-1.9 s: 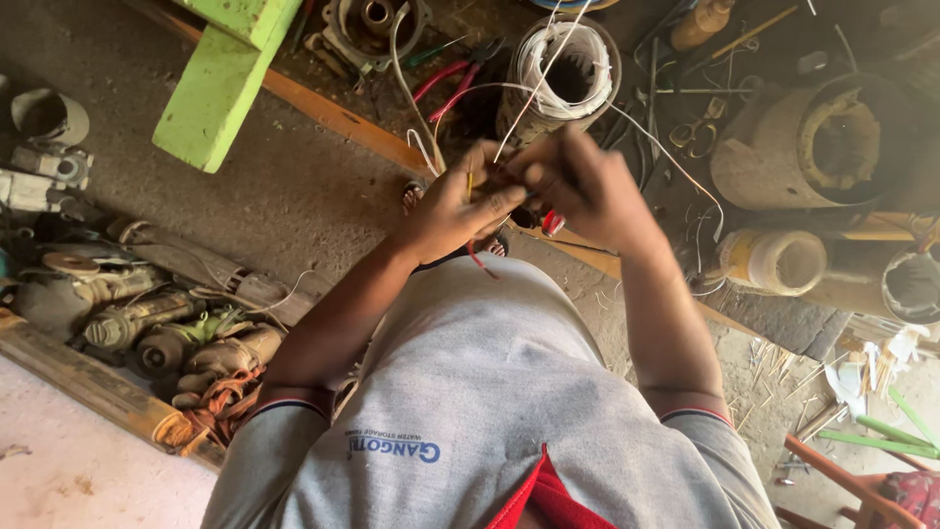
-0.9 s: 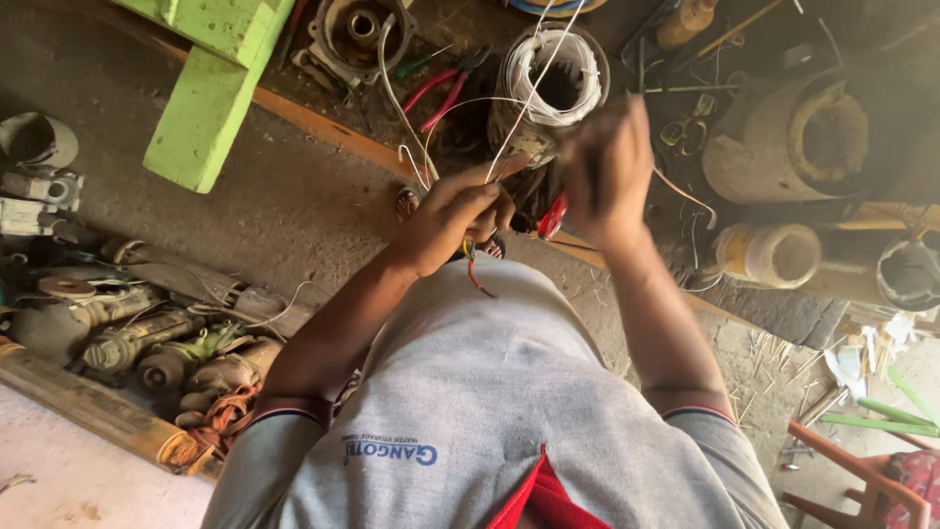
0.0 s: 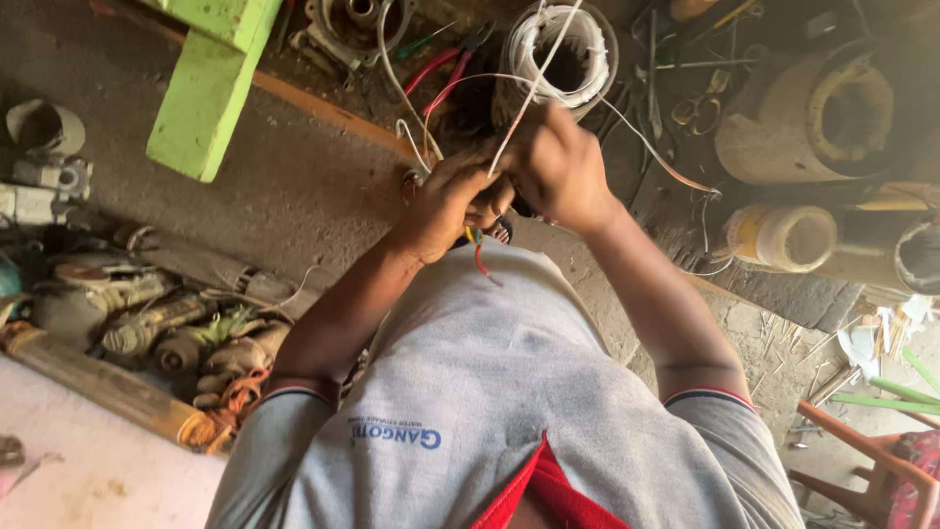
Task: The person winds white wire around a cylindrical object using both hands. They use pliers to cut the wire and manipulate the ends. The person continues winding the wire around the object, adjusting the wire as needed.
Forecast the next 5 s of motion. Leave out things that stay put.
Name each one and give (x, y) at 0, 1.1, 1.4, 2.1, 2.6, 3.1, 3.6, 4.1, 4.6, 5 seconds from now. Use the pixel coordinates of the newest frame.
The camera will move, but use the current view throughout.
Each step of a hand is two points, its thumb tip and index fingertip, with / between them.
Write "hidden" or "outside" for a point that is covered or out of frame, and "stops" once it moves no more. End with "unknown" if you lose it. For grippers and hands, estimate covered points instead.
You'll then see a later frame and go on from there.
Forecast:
grey cable with blue, yellow and red cores: (470, 231) (463, 164) (451, 166) (444, 176) (449, 168) (470, 172) (471, 172) (453, 174) (458, 174) (466, 159)
brown piece of sandpaper: (526, 135) (565, 143) (591, 117) (600, 122) (603, 151) (576, 165) (609, 168) (592, 164) (636, 130) (558, 161)
left hand: (493, 183)/(520, 167) (523, 184)/(512, 163) (511, 178)/(521, 168) (502, 181)/(521, 157) (511, 182)/(522, 173) (535, 206)/(535, 193) (525, 193)/(545, 175) (514, 193)/(534, 178) (516, 180)/(545, 161) (524, 184)/(551, 164)
right hand: (518, 157)/(527, 144) (522, 159)/(552, 138) (581, 125)/(580, 113) (572, 123)/(569, 108) (578, 189)/(595, 146) (561, 177)/(569, 150) (600, 189)/(613, 162) (575, 162)/(572, 142) (619, 128)/(643, 118) (563, 170)/(580, 173)

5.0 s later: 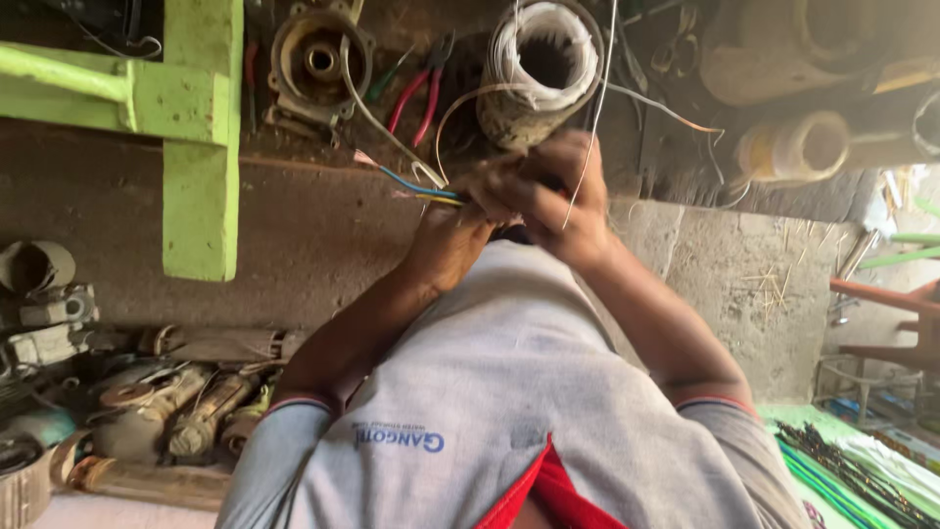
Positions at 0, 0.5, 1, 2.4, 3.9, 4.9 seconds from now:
grey cable with blue, yellow and red cores: (430, 191) (418, 196) (405, 195) (418, 198) (422, 240) (417, 201)
brown piece of sandpaper: (514, 170) hidden hidden (596, 114) (561, 155) (496, 167)
left hand: (491, 198)/(511, 170) (482, 193)/(496, 172) (469, 183)/(489, 155) (483, 198)/(513, 179) (489, 187)/(477, 181) (479, 191)/(488, 191)
right hand: (521, 176)/(537, 176) (506, 169)/(519, 150) (531, 147)/(536, 129) (548, 121)/(558, 116) (555, 147)/(568, 138) (505, 166)/(506, 150)

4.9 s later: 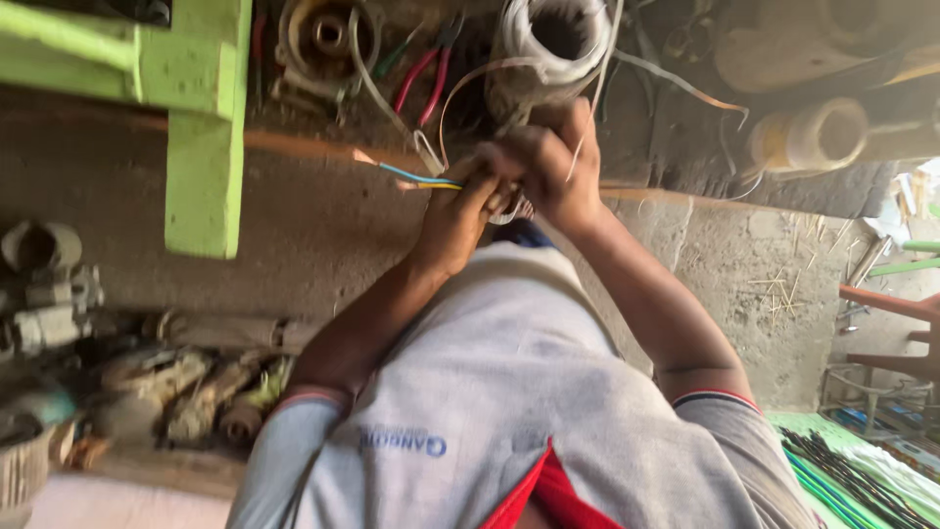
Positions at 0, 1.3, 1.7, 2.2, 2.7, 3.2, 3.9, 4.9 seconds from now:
grey cable with blue, yellow and red cores: (429, 181) (432, 174) (427, 207) (437, 228) (402, 197) (384, 196) (397, 195) (444, 182)
brown piece of sandpaper: (514, 147) (519, 130) (575, 83) (547, 140) (532, 145) (462, 141) (477, 183) hidden
left hand: (493, 172)/(502, 174) (498, 179)/(512, 173) (493, 168)/(507, 157) (479, 159)/(465, 164) (452, 167)/(468, 152) (446, 185)/(457, 170) (454, 182)/(465, 170) (479, 193)/(477, 176)
right hand: (523, 147)/(526, 129) (515, 148)/(520, 134) (564, 71)/(577, 64) (535, 130)/(543, 119) (511, 137)/(522, 128) (472, 135)/(477, 126) (472, 168)/(476, 153) (556, 155)/(565, 124)

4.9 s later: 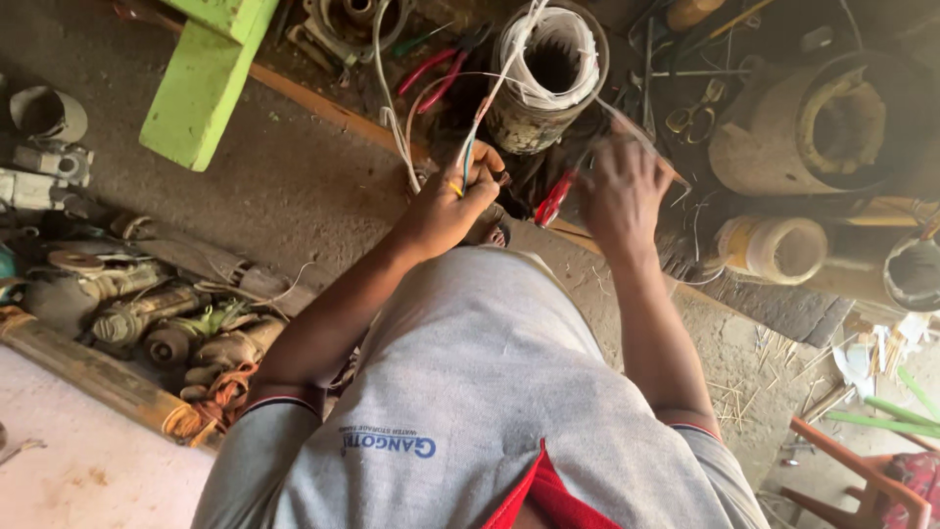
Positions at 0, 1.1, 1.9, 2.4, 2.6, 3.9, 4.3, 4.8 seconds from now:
grey cable with blue, yellow and red cores: (463, 169) (394, 192) (436, 165) (458, 158) (455, 153) (460, 148) (450, 151) (450, 155)
thin white lead wires with bare copper ends: (640, 135) (640, 135) (602, 122) (593, 139) (588, 141) (581, 145) stops
left hand: (494, 189)/(496, 172) (465, 266)/(459, 265) (551, 137)/(557, 151) (582, 142)/(578, 144) (577, 139)/(575, 146) (582, 129)/(580, 135) (545, 144)/(540, 130) (559, 174)/(554, 171)
right hand: (575, 177)/(592, 149) (453, 84)/(455, 66) (631, 153)/(629, 130) (590, 180)/(583, 170) (588, 178)/(585, 172) (581, 185)/(580, 187) stops

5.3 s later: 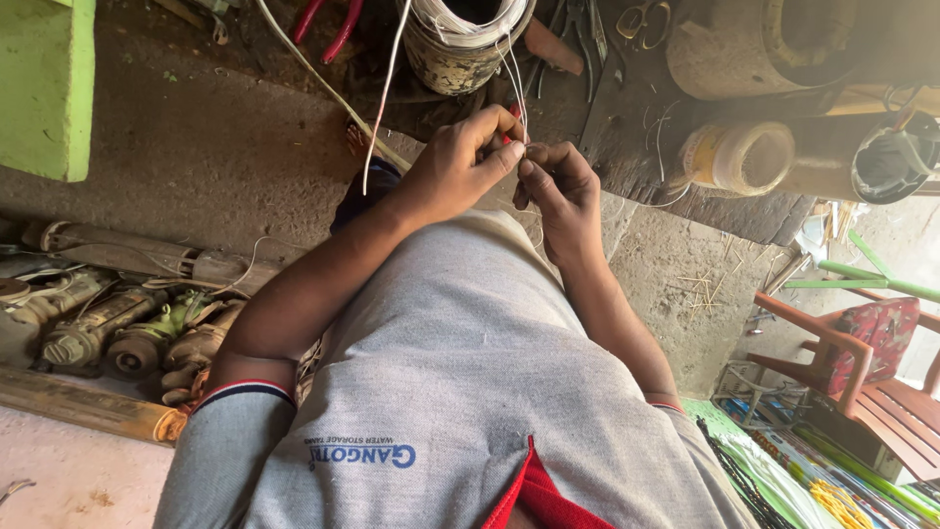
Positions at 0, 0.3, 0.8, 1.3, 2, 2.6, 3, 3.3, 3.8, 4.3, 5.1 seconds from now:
right hand: (530, 167)/(531, 166) (532, 164)/(535, 149) (530, 153)/(523, 137) (538, 118)/(533, 131) (521, 149)/(521, 126) (526, 142)/(522, 149) (524, 164)/(526, 144) (534, 122)/(520, 130) (528, 153)/(526, 137) (530, 158)/(532, 139) (525, 142)/(531, 139)

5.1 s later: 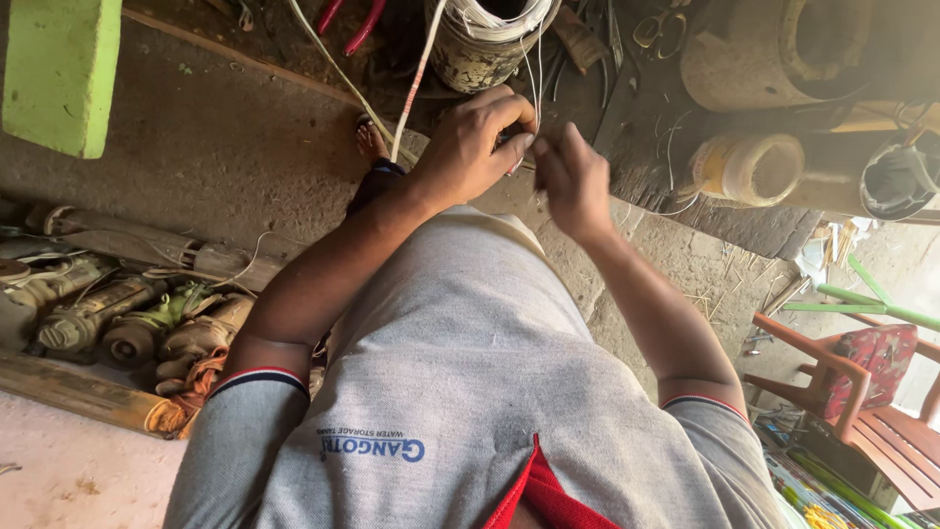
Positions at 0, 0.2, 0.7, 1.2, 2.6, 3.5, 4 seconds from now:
right hand: (540, 138)/(546, 136) (550, 139)/(543, 145) (549, 130)/(535, 148) (544, 134)/(541, 149) (566, 140)/(554, 135) (552, 130)/(537, 147) (544, 130)/(534, 145)

